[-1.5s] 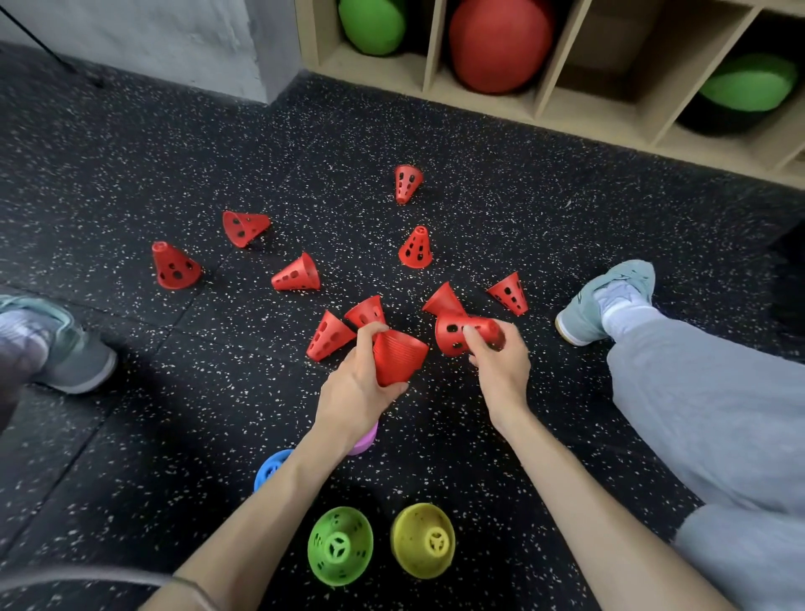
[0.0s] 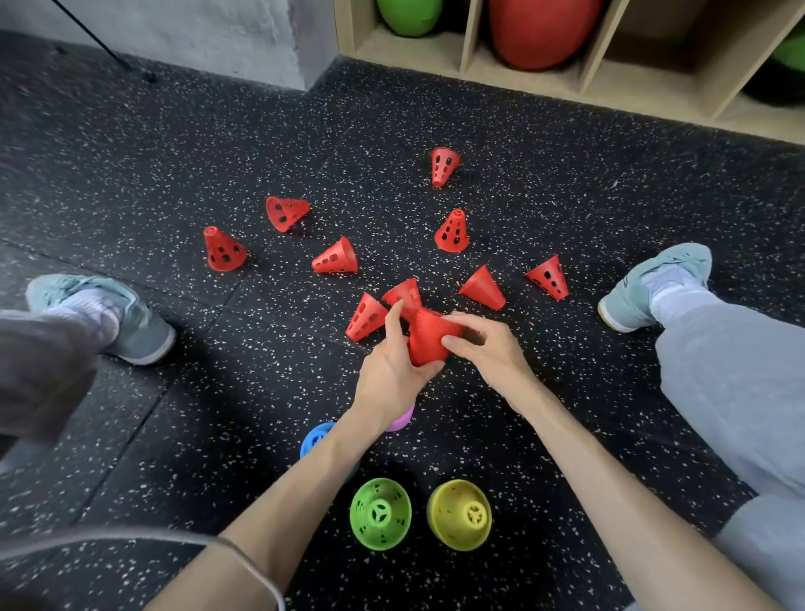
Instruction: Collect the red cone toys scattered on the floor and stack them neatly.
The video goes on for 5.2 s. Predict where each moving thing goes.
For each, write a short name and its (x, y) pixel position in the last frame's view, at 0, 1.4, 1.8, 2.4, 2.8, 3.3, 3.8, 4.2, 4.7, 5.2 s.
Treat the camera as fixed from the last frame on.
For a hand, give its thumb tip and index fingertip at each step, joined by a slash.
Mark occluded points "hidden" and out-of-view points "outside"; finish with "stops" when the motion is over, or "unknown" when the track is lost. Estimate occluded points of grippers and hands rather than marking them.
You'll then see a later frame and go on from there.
stack of red cones: (429, 338) (445, 316) (424, 294) (354, 314) (345, 319) (348, 321) stops
red perforated cone: (366, 317) (374, 318) (368, 335) hidden hidden hidden hidden hidden hidden hidden
red perforated cone: (405, 297) (405, 297) (405, 297) (405, 297) (405, 297) (394, 296) (350, 292) hidden hidden hidden
red perforated cone: (483, 289) (483, 289) (483, 289) (483, 289) (483, 289) (483, 289) (483, 289) (483, 289) (474, 287) (457, 275)
left hand: (439, 363)/(397, 303) (359, 341)/(350, 305) (352, 361)/(344, 327) (366, 344)/(322, 290) (361, 327)/(331, 291) (362, 328)/(332, 291) (363, 328)/(334, 287) stops
right hand: (445, 339)/(441, 316) (463, 316)/(465, 304) (442, 293)/(446, 283) (364, 303)/(357, 298) (359, 299)/(352, 298) (411, 284)/(405, 267) (368, 295)/(356, 292) (368, 305)/(348, 297) (462, 275)/(443, 260) (458, 268)/(454, 271)

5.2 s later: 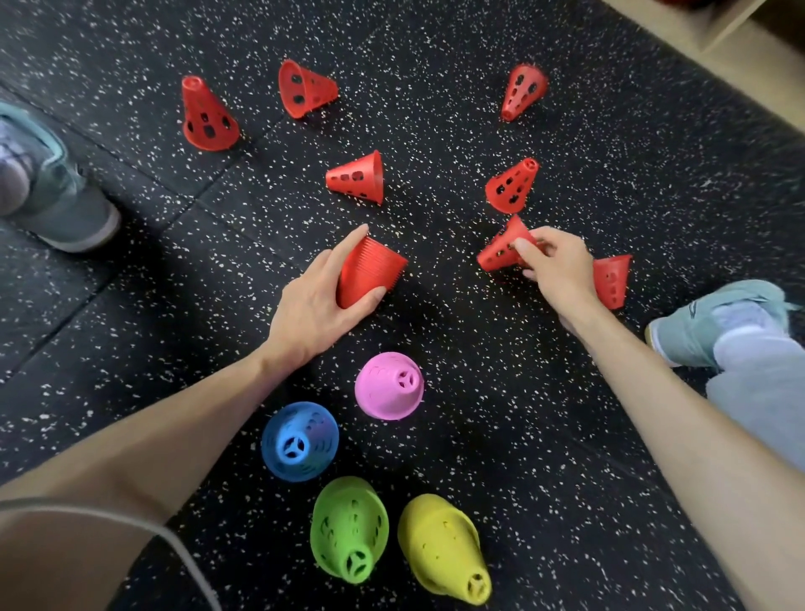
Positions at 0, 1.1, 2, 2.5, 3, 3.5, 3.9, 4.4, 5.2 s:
stack of red cones: (369, 273) (364, 267) (344, 247) (346, 248) (347, 255) (429, 251) (578, 267) (560, 270) (526, 279)
red perforated cone: (357, 178) (357, 178) (357, 179) (362, 201) hidden hidden hidden hidden hidden
left hand: (378, 288)/(358, 225) (379, 284)/(354, 223) (364, 261)/(320, 201) (365, 262)/(321, 201) (366, 275)/(330, 211) (459, 303)/(443, 129) (624, 340)/(623, 48) (567, 312)/(557, 192) (539, 308)/(517, 227)
right hand: (519, 241)/(512, 243) (365, 284)/(361, 251) (373, 192)/(362, 169) (377, 191)/(360, 173) (359, 229)/(343, 218) (465, 270)/(452, 198) outside/(751, 151) (695, 239)/(647, 243) (615, 281)/(606, 253)

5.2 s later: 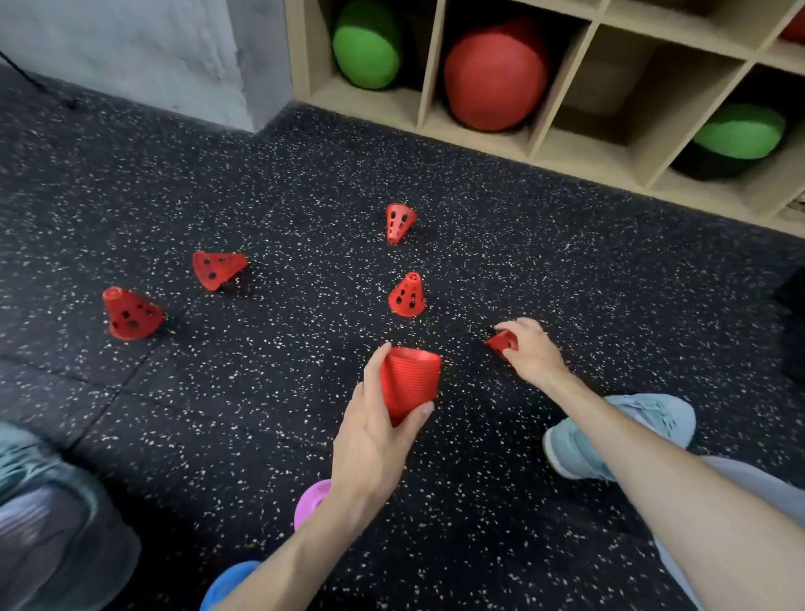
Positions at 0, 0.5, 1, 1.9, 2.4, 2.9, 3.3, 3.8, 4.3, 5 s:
stack of red cones: (409, 383) (402, 389) (334, 386) (220, 391) (255, 360) (270, 377) (269, 373) (339, 334) (382, 321) (353, 357)
red perforated cone: (502, 343) (466, 301) (343, 312) hidden hidden hidden hidden hidden hidden hidden
red perforated cone: (131, 315) (131, 315) (131, 315) (131, 315) (131, 315) (137, 308) (158, 320) (273, 335) (284, 355) hidden
left hand: (429, 404)/(387, 345) (427, 403)/(374, 343) (364, 407)/(284, 317) (253, 424)/(169, 358) (229, 337)/(214, 308) (152, 316)/(125, 279) (144, 306)/(131, 295) (248, 351)/(236, 351) (263, 376)/(256, 348) (350, 396)/(311, 327)
right hand: (509, 351)/(496, 330) (482, 286)/(483, 286) (362, 320)/(370, 322) (215, 417)/(223, 365) (249, 368)/(279, 340) (267, 388)/(287, 370) (267, 381)/(289, 365) (337, 332)/(362, 324) (382, 324)/(410, 315) (373, 355)/(376, 324)

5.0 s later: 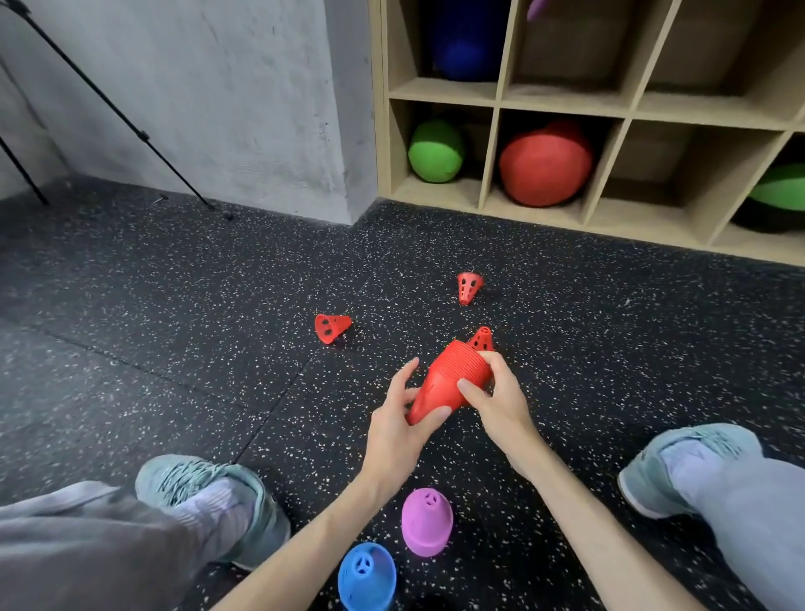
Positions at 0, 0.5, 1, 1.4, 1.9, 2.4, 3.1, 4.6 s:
stack of red cones: (449, 380) (431, 388) (416, 406) (411, 411) (412, 410) (412, 408) (404, 399) (411, 398)
red perforated cone: (482, 339) (482, 339) (482, 339) (478, 347) (460, 370) (417, 375) hidden hidden
red perforated cone: (331, 328) (331, 328) (331, 328) (331, 328) (331, 328) (331, 328) (331, 328) (349, 379)
left hand: (448, 409)/(419, 360) (444, 409)/(416, 348) (428, 413)/(402, 371) (423, 416)/(392, 378) (424, 414)/(392, 375) (424, 413)/(392, 373) (416, 407)/(380, 372) (344, 371)/(339, 355)
right hand: (463, 380)/(465, 357) (446, 388)/(435, 369) (462, 363)/(456, 353) (471, 354)/(471, 329) (464, 367)/(461, 351) (424, 366)/(412, 360) (408, 405)/(398, 376) (409, 400)/(415, 366)

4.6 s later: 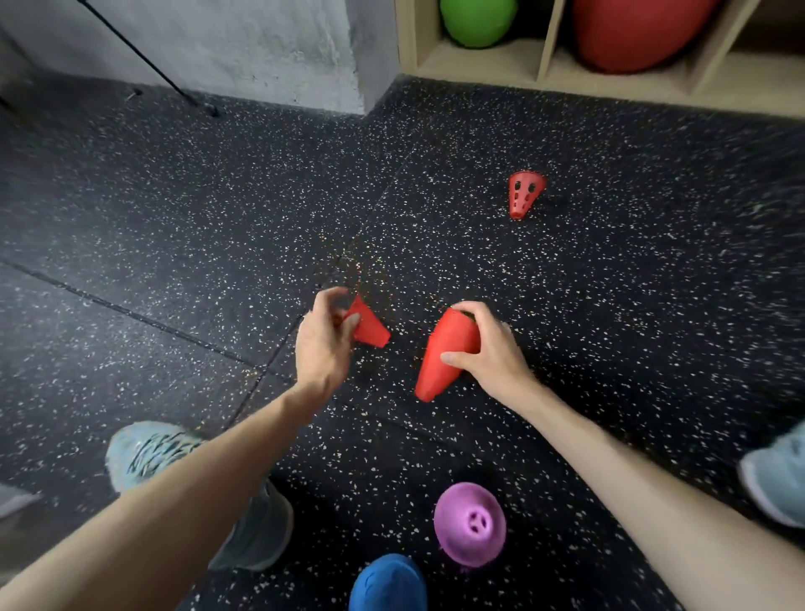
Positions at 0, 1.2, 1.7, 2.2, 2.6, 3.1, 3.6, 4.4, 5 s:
stack of red cones: (448, 353) (429, 372) (426, 381) (566, 487) (481, 284) (459, 241) (472, 249) (473, 262) (468, 260)
red perforated cone: (365, 324) (407, 422) hidden hidden hidden hidden hidden hidden hidden
red perforated cone: (525, 193) (525, 193) (525, 193) (525, 193) (525, 193) (525, 193) (525, 193) (521, 193) (488, 206)
left hand: (356, 315)/(348, 294) (430, 438)/(397, 384) (435, 431)/(394, 334) (600, 570)/(558, 254) (508, 335)/(461, 170) (473, 267)/(441, 192) (486, 273)/(448, 215) (493, 276)/(456, 226) (484, 277)/(446, 226)
right hand: (444, 356)/(453, 310) (422, 379)/(432, 329) (434, 380)/(424, 329) (619, 487)/(574, 381) (497, 245)/(470, 214) (523, 226)/(525, 214) (513, 223)/(510, 208) (526, 202)/(516, 175) (507, 193)/(490, 183)

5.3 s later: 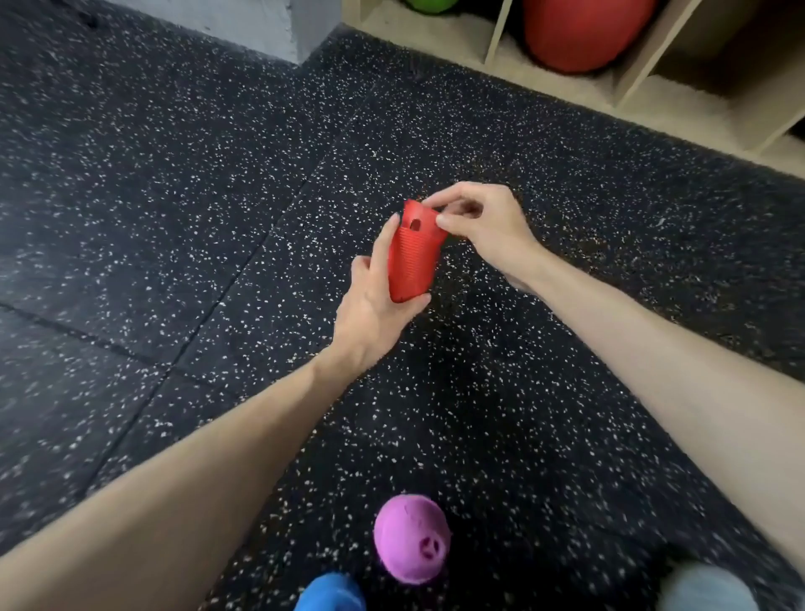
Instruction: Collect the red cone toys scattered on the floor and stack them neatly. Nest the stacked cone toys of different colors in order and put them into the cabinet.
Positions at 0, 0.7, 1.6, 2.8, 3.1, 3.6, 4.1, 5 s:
stack of red cones: (413, 262) hidden outside outside outside outside outside outside
stack of blue cones: (331, 595) (331, 595) (331, 595) (331, 595) (331, 595) (332, 594) (342, 595) (385, 551)

